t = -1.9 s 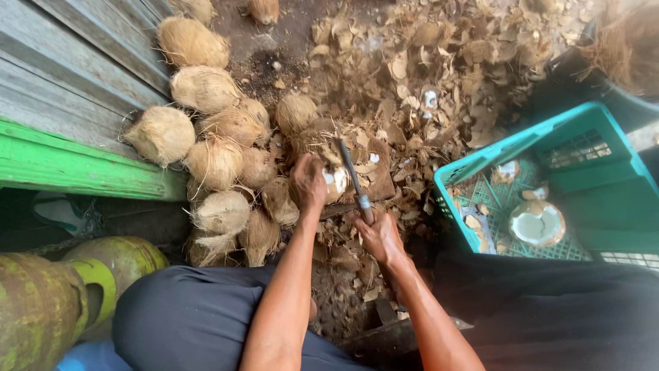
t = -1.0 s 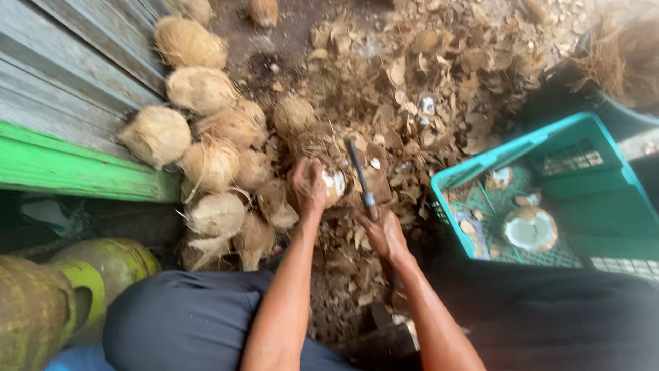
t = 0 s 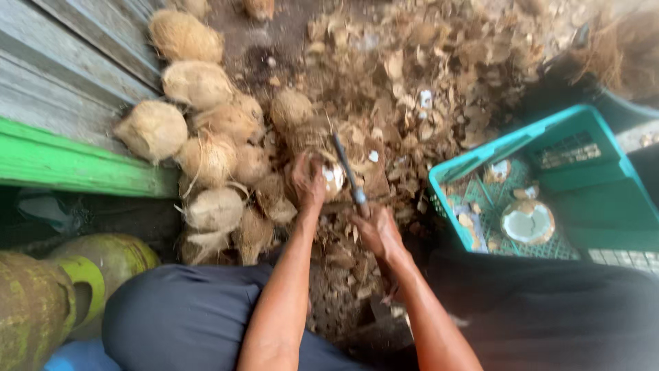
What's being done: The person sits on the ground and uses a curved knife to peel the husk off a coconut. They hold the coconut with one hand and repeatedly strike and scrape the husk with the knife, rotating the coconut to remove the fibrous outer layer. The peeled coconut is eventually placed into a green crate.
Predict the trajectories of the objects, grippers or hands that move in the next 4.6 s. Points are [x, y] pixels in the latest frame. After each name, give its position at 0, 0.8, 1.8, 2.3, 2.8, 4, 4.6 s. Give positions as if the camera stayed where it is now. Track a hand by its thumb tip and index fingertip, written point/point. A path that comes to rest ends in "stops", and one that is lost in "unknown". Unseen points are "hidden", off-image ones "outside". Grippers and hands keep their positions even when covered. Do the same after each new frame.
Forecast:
long-handled curved knife: [355, 188] [368, 187] [355, 194] [388, 173] [357, 192] [359, 193] [366, 184]
left hand: [318, 152]/[306, 145] [318, 158]/[304, 156] [327, 170]/[300, 162] [305, 153]/[302, 155] [313, 155]/[312, 167] [315, 152]/[312, 154] [326, 168]/[307, 158]
right hand: [348, 215]/[361, 228] [353, 202]/[365, 222] [346, 218]/[356, 230] [375, 197]/[378, 211] [351, 216]/[348, 220] [351, 213]/[357, 225] [354, 211]/[359, 218]

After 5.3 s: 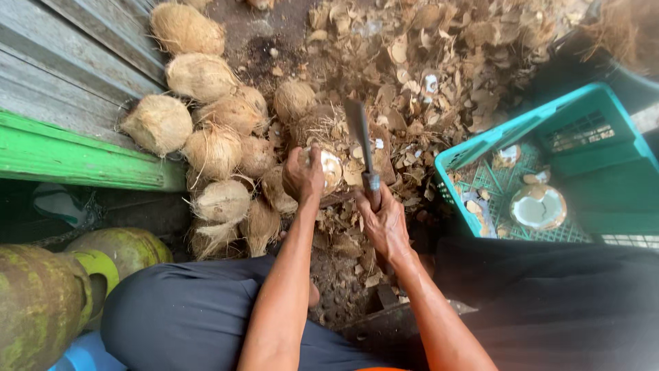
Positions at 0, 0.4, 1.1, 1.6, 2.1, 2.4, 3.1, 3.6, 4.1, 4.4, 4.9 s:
long-handled curved knife: [370, 171] [359, 180] [356, 186] [351, 189] [359, 189] [394, 167] [370, 174] [365, 173] [359, 180] [378, 176] [378, 176]
left hand: [316, 149]/[304, 154] [309, 153]/[307, 159] [299, 167]/[291, 160] [306, 165]/[298, 158] [307, 148]/[308, 150] [313, 154]/[310, 153] [314, 156]/[314, 152] [314, 153]/[306, 147] stops
right hand: [362, 201]/[367, 206] [352, 207]/[362, 219] [347, 206]/[350, 216] [347, 213]/[356, 223] [353, 209]/[359, 217] [374, 194]/[380, 214] [361, 195]/[371, 213] [355, 199]/[365, 215] [353, 208]/[358, 215] [362, 193]/[367, 204] [361, 188]/[369, 205]

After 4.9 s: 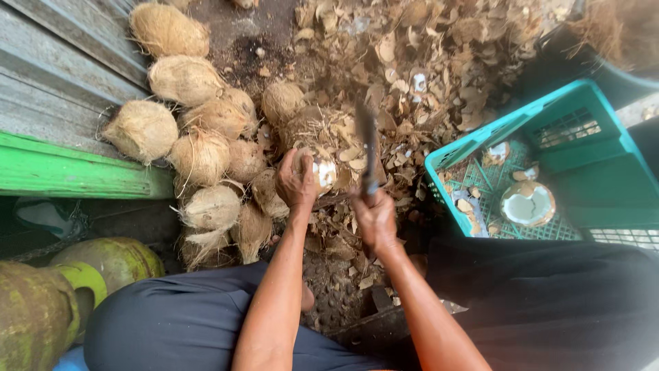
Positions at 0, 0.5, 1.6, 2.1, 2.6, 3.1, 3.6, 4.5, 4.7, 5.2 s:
long-handled curved knife: [370, 177] [358, 184] [345, 183] [352, 188] [363, 174] [339, 189] [366, 170] [339, 194] [350, 188] [359, 180]
left hand: [307, 156]/[298, 153] [305, 155]/[294, 151] [318, 164]/[296, 146] [310, 147]/[294, 136] [302, 145]/[297, 146] [303, 151]/[297, 150] [312, 171]/[298, 153] [295, 150]/[275, 159] [297, 151]/[281, 157] [300, 149]/[289, 153]
right hand: [352, 190]/[361, 207] [347, 207]/[350, 215] [338, 211]/[351, 216] [336, 210]/[349, 226] [343, 195]/[352, 213] [325, 214]/[332, 226] [350, 195]/[357, 207] [337, 215]/[340, 228] [344, 219]/[354, 225] [346, 207]/[364, 218]

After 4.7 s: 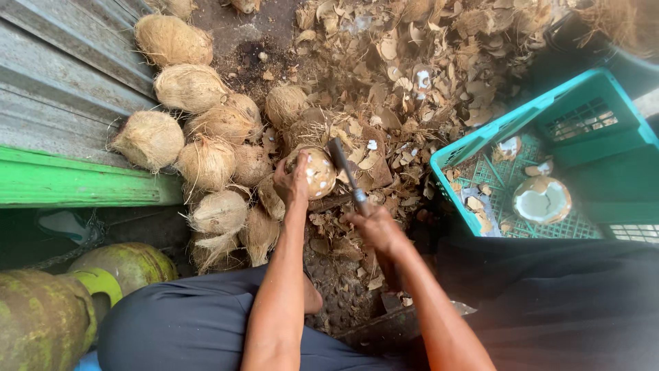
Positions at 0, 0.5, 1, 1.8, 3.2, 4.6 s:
left hand: [303, 153]/[287, 158] [306, 151]/[295, 155] [304, 150]/[296, 155] [302, 152]/[295, 165] [303, 150]/[300, 156] [303, 148]/[300, 157]
right hand: [351, 219]/[362, 226] [352, 207]/[372, 219] [352, 204]/[363, 218] [351, 216]/[350, 224] [348, 206]/[358, 215] [346, 211]/[353, 227]

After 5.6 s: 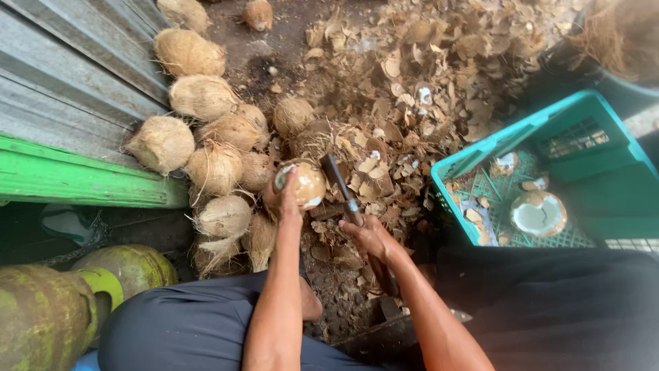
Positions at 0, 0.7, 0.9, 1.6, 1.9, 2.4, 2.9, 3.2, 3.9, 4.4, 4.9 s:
partly shelled coconut: [302, 185] [314, 186] [317, 186] [318, 185] [316, 186] [315, 185] [314, 182] [314, 182] [310, 184] stops
long-handled curved knife: [349, 200] [353, 197] [366, 194] [355, 199] [370, 190] [361, 193] [348, 198] [377, 181] [347, 204] stops
left hand: [294, 170]/[280, 173] [303, 157]/[303, 174] [307, 157]/[305, 174] [308, 159]/[306, 176] [307, 156]/[305, 174] [308, 159]/[301, 169] [310, 160]/[292, 157] [312, 158]/[304, 155] [313, 160]/[298, 159] [310, 160]/[301, 160] [309, 157]/[291, 158]
right hand: [342, 224]/[353, 233] [349, 215]/[358, 227] [358, 214]/[364, 224] [355, 216]/[358, 229] [361, 211]/[370, 225] [351, 215]/[365, 230] [341, 217]/[350, 233] [360, 205]/[370, 220] [344, 227]/[352, 236] [338, 233]/[347, 249] [335, 232]/[342, 245]

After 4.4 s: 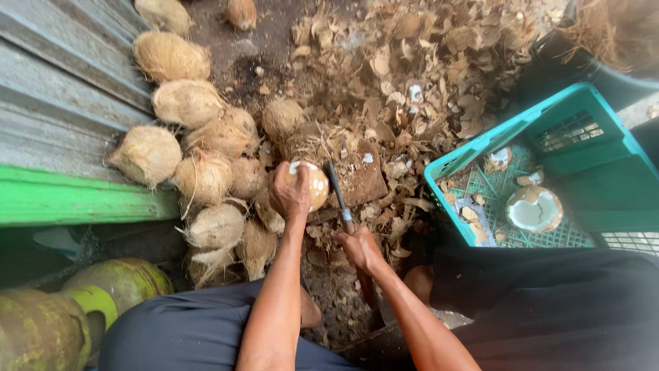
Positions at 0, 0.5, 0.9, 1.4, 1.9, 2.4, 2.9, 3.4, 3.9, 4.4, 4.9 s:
long-handled curved knife: [343, 207] [341, 207] [368, 188] [345, 205] [363, 192] [354, 198] [347, 205] [351, 202] [347, 199] [355, 201] [353, 190]
left hand: [304, 163]/[294, 163] [302, 160]/[284, 161] [296, 168]/[295, 186] [295, 164]/[298, 181] [310, 172]/[289, 174] [305, 168]/[286, 167] [306, 161]/[289, 164] [308, 160]/[300, 170] [306, 166]/[300, 176] [310, 168]/[300, 174] [303, 179]/[267, 175]
right hand: [335, 235]/[344, 251] [332, 234]/[339, 247] [356, 212]/[366, 228] [346, 222]/[355, 232] [354, 219]/[357, 228] [350, 227]/[354, 234] [343, 228]/[343, 237] [342, 222]/[351, 236] [339, 220]/[349, 235] [345, 217]/[351, 232] [341, 213]/[350, 215]

